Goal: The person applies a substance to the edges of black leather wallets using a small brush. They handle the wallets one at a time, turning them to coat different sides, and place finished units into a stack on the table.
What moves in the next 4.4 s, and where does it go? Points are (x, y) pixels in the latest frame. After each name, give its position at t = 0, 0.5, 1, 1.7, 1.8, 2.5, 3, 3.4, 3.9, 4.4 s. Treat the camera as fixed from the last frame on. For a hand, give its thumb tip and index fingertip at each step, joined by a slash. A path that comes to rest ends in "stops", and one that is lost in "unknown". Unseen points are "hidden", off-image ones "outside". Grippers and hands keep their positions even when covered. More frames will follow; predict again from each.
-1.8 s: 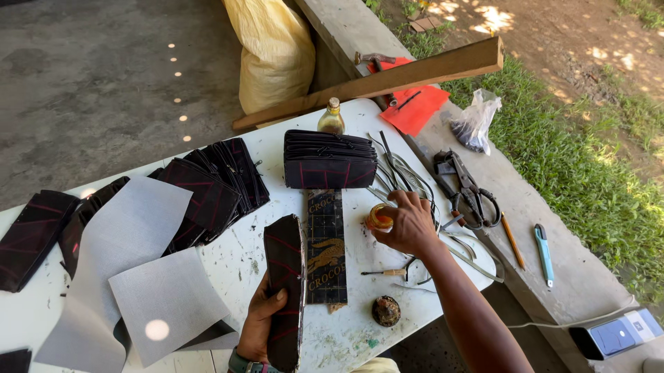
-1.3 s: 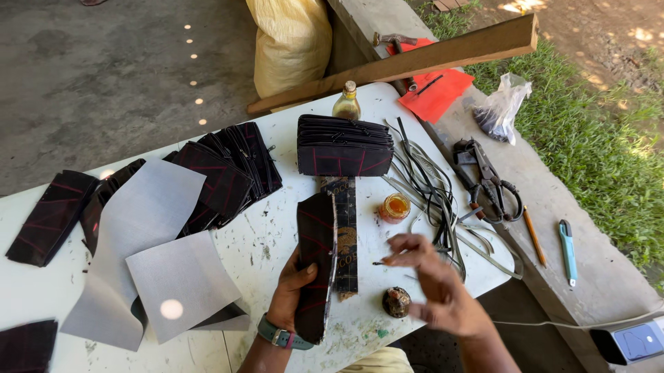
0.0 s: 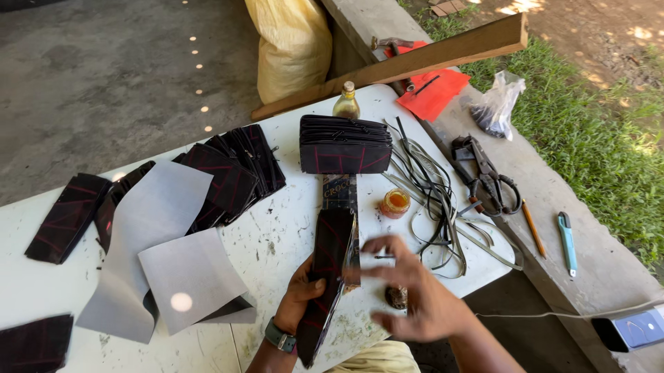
bunch of black leather wallet panels with red stitching: (328, 282) (322, 272) (320, 265) (315, 255) (314, 252) (300, 241) stops
left hand: (326, 282)/(334, 247) (321, 271)/(328, 241) (320, 265)/(326, 241) (314, 257)/(321, 236) (313, 256)/(320, 237) (300, 256)/(305, 249) (302, 255)/(303, 254) (296, 251)/(300, 244) (300, 251)/(302, 251) (303, 250)/(303, 252)
right hand: (381, 321)/(352, 277) (363, 305)/(347, 264) (357, 357)/(332, 293) (349, 355)/(327, 320) (350, 356)/(325, 323) (371, 297)/(361, 230) (349, 296)/(346, 248) (402, 224)/(402, 205) (367, 290)/(349, 242) (356, 303)/(331, 268)

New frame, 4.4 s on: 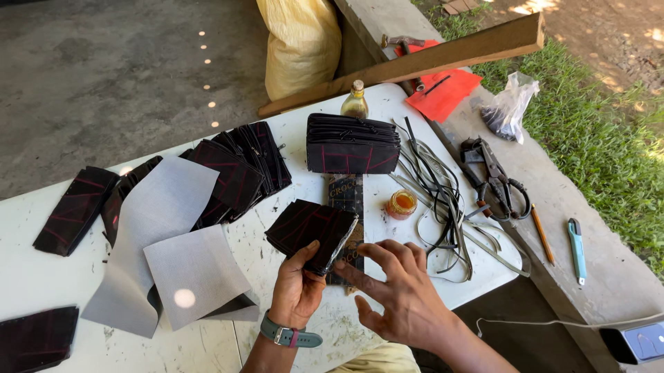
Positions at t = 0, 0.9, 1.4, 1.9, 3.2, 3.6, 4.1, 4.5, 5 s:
bunch of black leather wallet panels with red stitching: (312, 235) (315, 231) (314, 232) (317, 235) (267, 309) (262, 325) (255, 329) stops
left hand: (311, 244)/(310, 246) (316, 241)/(315, 242) (316, 242)/(315, 236) (318, 246)/(318, 239) (264, 289)/(273, 300) (265, 304)/(267, 315) (263, 299)/(263, 310) (250, 296)/(254, 308) (255, 304)/(258, 311)
right hand: (364, 299)/(341, 263) (370, 278)/(348, 246) (367, 290)/(346, 271) (368, 284)/(350, 250) (416, 318)/(381, 281) (387, 338)/(360, 288) (375, 359)/(352, 304) (415, 256)/(417, 232) (400, 219)/(403, 199)

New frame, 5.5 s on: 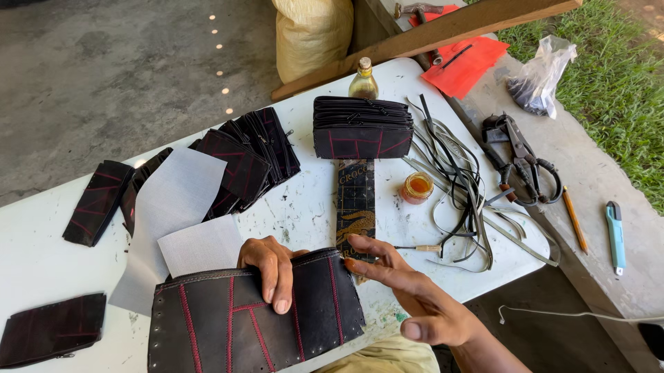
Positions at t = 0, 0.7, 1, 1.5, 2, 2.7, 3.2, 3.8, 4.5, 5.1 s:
bunch of black leather wallet panels with red stitching: (256, 315) (248, 313) (280, 275) (338, 280) (348, 282) (361, 291) (347, 288) (326, 276) (335, 271) (331, 271)
left hand: (250, 283)/(260, 299) (219, 306)/(249, 313) (280, 271)/(287, 254) (337, 323)/(339, 306) (347, 320)/(350, 304) (364, 329)/(364, 320) (343, 333)/(346, 305) (337, 305)/(329, 281) (351, 311)/(343, 291) (353, 314)/(338, 285)
right hand: (407, 327)/(352, 267) (380, 354)/(364, 319) (421, 213)/(423, 183) (412, 209)/(419, 189) (451, 246)/(425, 217) (417, 268)/(397, 237) (410, 306)/(382, 264) (432, 204)/(431, 183) (404, 247)/(386, 209) (388, 279)/(366, 239)

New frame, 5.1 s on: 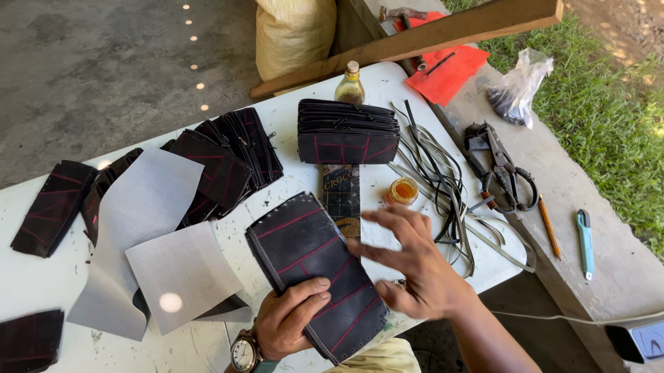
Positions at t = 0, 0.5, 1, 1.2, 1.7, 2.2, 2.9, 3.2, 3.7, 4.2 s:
bunch of black leather wallet panels with red stitching: (316, 277) (300, 265) (300, 267) (297, 259) (301, 259) (297, 258) (278, 245) (273, 241) (282, 241) (285, 236)
left hand: (338, 321)/(324, 292) (326, 302)/(303, 273) (314, 291)/(301, 271) (331, 300)/(319, 282) (338, 312)/(321, 282) (337, 311)/(317, 280) (315, 282)/(294, 260) (319, 280)/(302, 257) (325, 277)/(306, 257) (330, 275)/(308, 253)
right hand: (377, 286)/(354, 245) (377, 306)/(356, 260) (415, 208)/(414, 188) (416, 204)/(412, 190) (392, 275)/(362, 233) (387, 293)/(360, 252) (397, 277)/(386, 248) (409, 208)/(414, 187) (421, 229)/(425, 208) (401, 310)/(380, 262)

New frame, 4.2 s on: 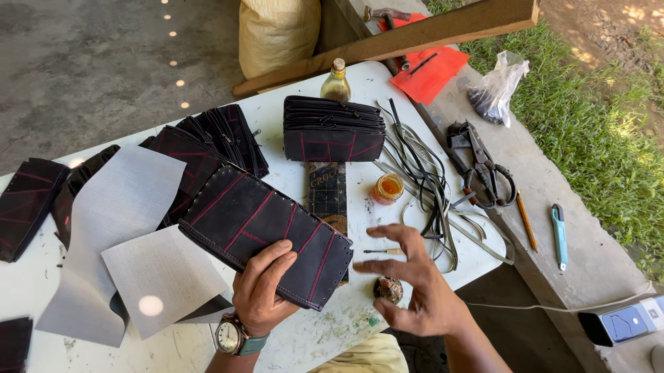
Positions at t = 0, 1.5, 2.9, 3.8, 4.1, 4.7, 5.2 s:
bunch of black leather wallet panels with red stitching: (267, 235) (273, 233) (287, 300) (313, 332) (309, 330) (297, 319) (314, 288)
left hand: (313, 274)/(291, 252) (315, 265)/(291, 241) (282, 283)/(289, 260) (323, 310)/(339, 281) (318, 307)/(333, 281) (298, 288)/(306, 267) (305, 286)/(304, 259)
right hand: (383, 306)/(363, 258) (348, 333)/(331, 307) (394, 227)/(395, 209) (372, 287)/(347, 256) (378, 293)/(360, 269) (391, 277)/(383, 254) (393, 201)/(391, 189)

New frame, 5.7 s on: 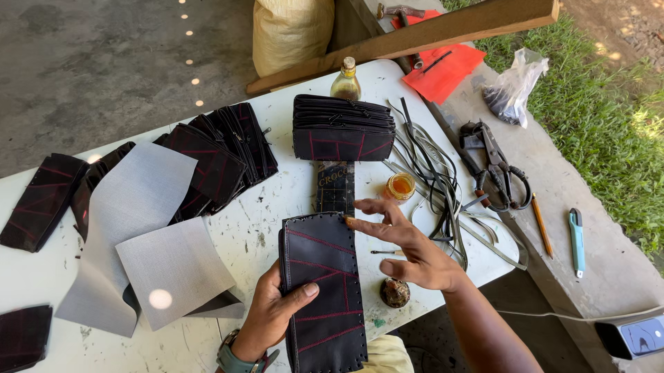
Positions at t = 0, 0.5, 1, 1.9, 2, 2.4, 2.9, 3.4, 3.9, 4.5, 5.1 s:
bunch of black leather wallet panels with red stitching: (323, 293) (322, 293) (321, 290) (304, 257) (306, 260) (310, 264) (302, 262) (292, 251) (310, 258) (299, 257) (272, 239)
left hand: (314, 285)/(317, 261) (314, 285)/(317, 261) (314, 284)/(313, 257) (308, 274)/(305, 257) (308, 274)/(305, 254) (311, 277)/(308, 255) (305, 274)/(301, 250) (306, 273)/(297, 249) (314, 272)/(306, 247) (305, 270)/(296, 245) (287, 257)/(274, 235)
right hand: (385, 274)/(354, 228) (382, 272)/(358, 233) (379, 292)/(355, 248) (409, 205)/(407, 186) (391, 227)/(391, 196) (359, 265)/(336, 221) (363, 288)/(345, 249) (401, 207)/(407, 185) (414, 253)/(402, 222) (388, 303)/(357, 264) (407, 226)/(404, 207)

